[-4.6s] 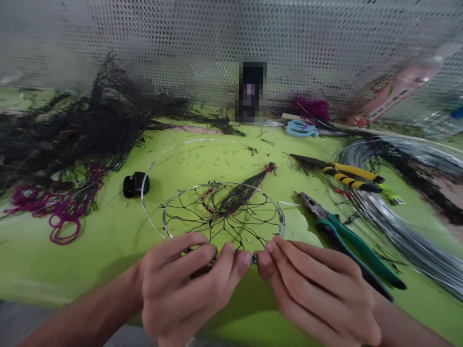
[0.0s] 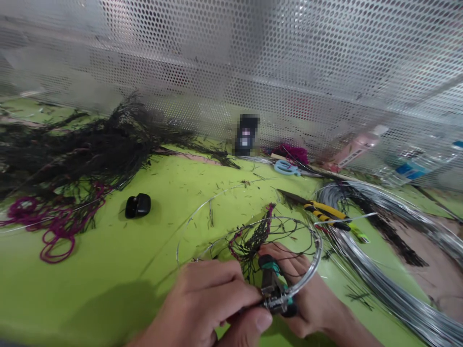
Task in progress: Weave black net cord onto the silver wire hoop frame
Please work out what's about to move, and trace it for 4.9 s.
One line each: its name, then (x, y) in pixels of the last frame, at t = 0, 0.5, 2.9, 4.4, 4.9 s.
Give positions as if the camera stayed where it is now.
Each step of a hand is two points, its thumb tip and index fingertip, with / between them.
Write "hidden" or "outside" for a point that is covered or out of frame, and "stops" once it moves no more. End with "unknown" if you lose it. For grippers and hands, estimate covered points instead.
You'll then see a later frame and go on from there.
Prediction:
silver wire hoop with black net: (262, 243) (257, 244) (232, 230) (237, 222) (241, 219)
green-handled pliers: (273, 280) (278, 282) (318, 310) (342, 307) (333, 308)
left hand: (264, 302)/(256, 331) (261, 298)/(239, 331) (260, 270)/(264, 280) (270, 264)/(270, 266) (270, 263)/(276, 257)
right hand: (281, 300)/(257, 257) (284, 301)/(261, 261) (322, 334)/outside (358, 341)/outside unknown

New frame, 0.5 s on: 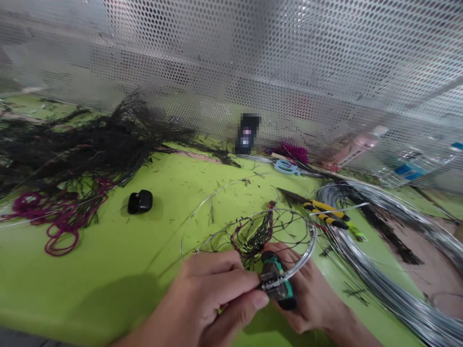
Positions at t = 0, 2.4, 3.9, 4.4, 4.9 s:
silver wire hoop with black net: (258, 239) (232, 227) (237, 219) (242, 216) (245, 219)
green-handled pliers: (277, 278) (315, 306) (339, 302) (330, 302) (321, 303)
left hand: (261, 289)/(240, 320) (260, 266)/(263, 276) (270, 260)/(270, 262) (270, 259)/(275, 254) (267, 263)/(279, 249)
right hand: (283, 295)/(261, 257) (319, 328)/(318, 341) (354, 334)/(345, 343) unknown

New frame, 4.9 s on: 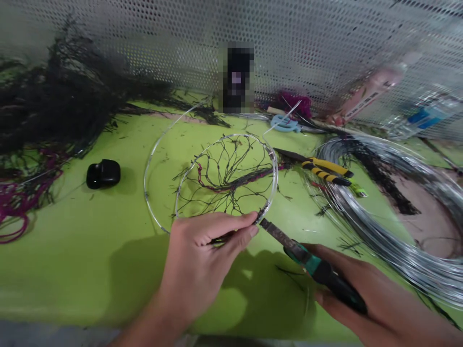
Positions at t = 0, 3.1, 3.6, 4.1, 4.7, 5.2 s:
silver wire hoop with black net: (224, 183) (206, 185) (206, 184) (206, 175) (181, 159) (179, 159)
green-handled pliers: (311, 262) hidden hidden (298, 243) (269, 230) (263, 226)
left hand: (253, 231)/(266, 214) (242, 208)/(246, 214) (239, 207)/(244, 213) (235, 203)/(243, 205) (203, 199)/(221, 194) (198, 197)/(210, 189)

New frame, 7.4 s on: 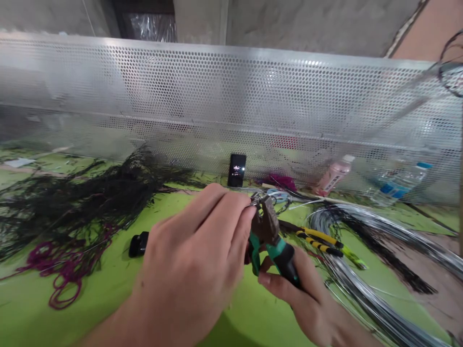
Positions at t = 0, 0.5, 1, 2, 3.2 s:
silver wire hoop with black net: (275, 200) (267, 197) (267, 197) (262, 198) (257, 218)
green-handled pliers: (272, 246) (267, 244) (265, 243) (263, 239) (286, 266)
left hand: (246, 208)/(250, 213) (228, 212)/(249, 214) (229, 211)/(245, 214) (237, 201)/(241, 199) (236, 227)/(252, 243)
right hand: (263, 270)/(263, 267) (260, 267)/(258, 261) (258, 267)/(251, 260) (249, 250)/(249, 251) (293, 276)/(289, 262)

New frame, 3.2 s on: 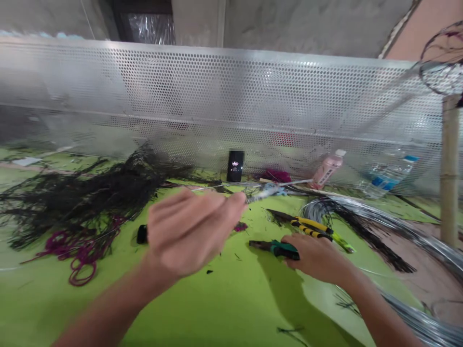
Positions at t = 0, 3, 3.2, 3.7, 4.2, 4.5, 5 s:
silver wire hoop with black net: (250, 199) (238, 266) stops
green-handled pliers: (279, 249) (288, 243) (285, 243) (307, 227) (292, 255) (291, 255) (277, 257)
short silver wire piece: hidden hidden (189, 195) (202, 192) (208, 203) (223, 213) (252, 235)
left hand: (231, 202)/(243, 211) (176, 192)/(169, 191) (185, 194)/(181, 192) (202, 177)/(201, 174) (193, 196)/(194, 195) (197, 209)/(202, 212) (238, 236)/(228, 238)

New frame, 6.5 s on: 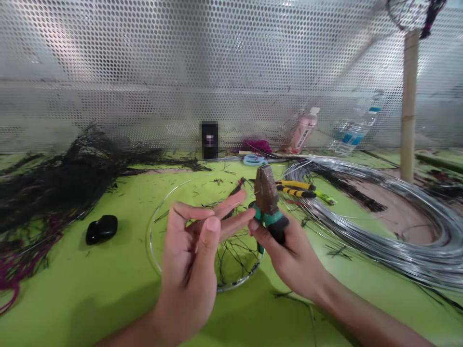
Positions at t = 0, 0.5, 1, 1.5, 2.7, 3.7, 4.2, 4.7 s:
silver wire hoop with black net: (230, 253) (230, 253) (230, 253) (230, 253) (230, 253) (230, 253) (230, 253) (222, 243)
green-handled pliers: (268, 212) (266, 217) (271, 219) (267, 219) (329, 201) stops
short silver wire piece: (235, 204) (236, 208) (237, 209) (234, 210) (244, 212) (249, 223) (255, 248) (246, 249)
left hand: (218, 215)/(210, 219) (225, 220)/(217, 223) (219, 217)/(217, 223) (214, 219)/(210, 226) (213, 217)/(204, 224) (232, 221)/(229, 226) (250, 254)/(247, 253) (214, 299)/(220, 289)
right hand: (248, 220)/(256, 233) (246, 224)/(253, 237) (250, 225)/(259, 237) (243, 227)/(239, 223) (289, 215)/(285, 209) (285, 230)/(291, 234) (266, 255)/(265, 245) (257, 241)/(255, 237)

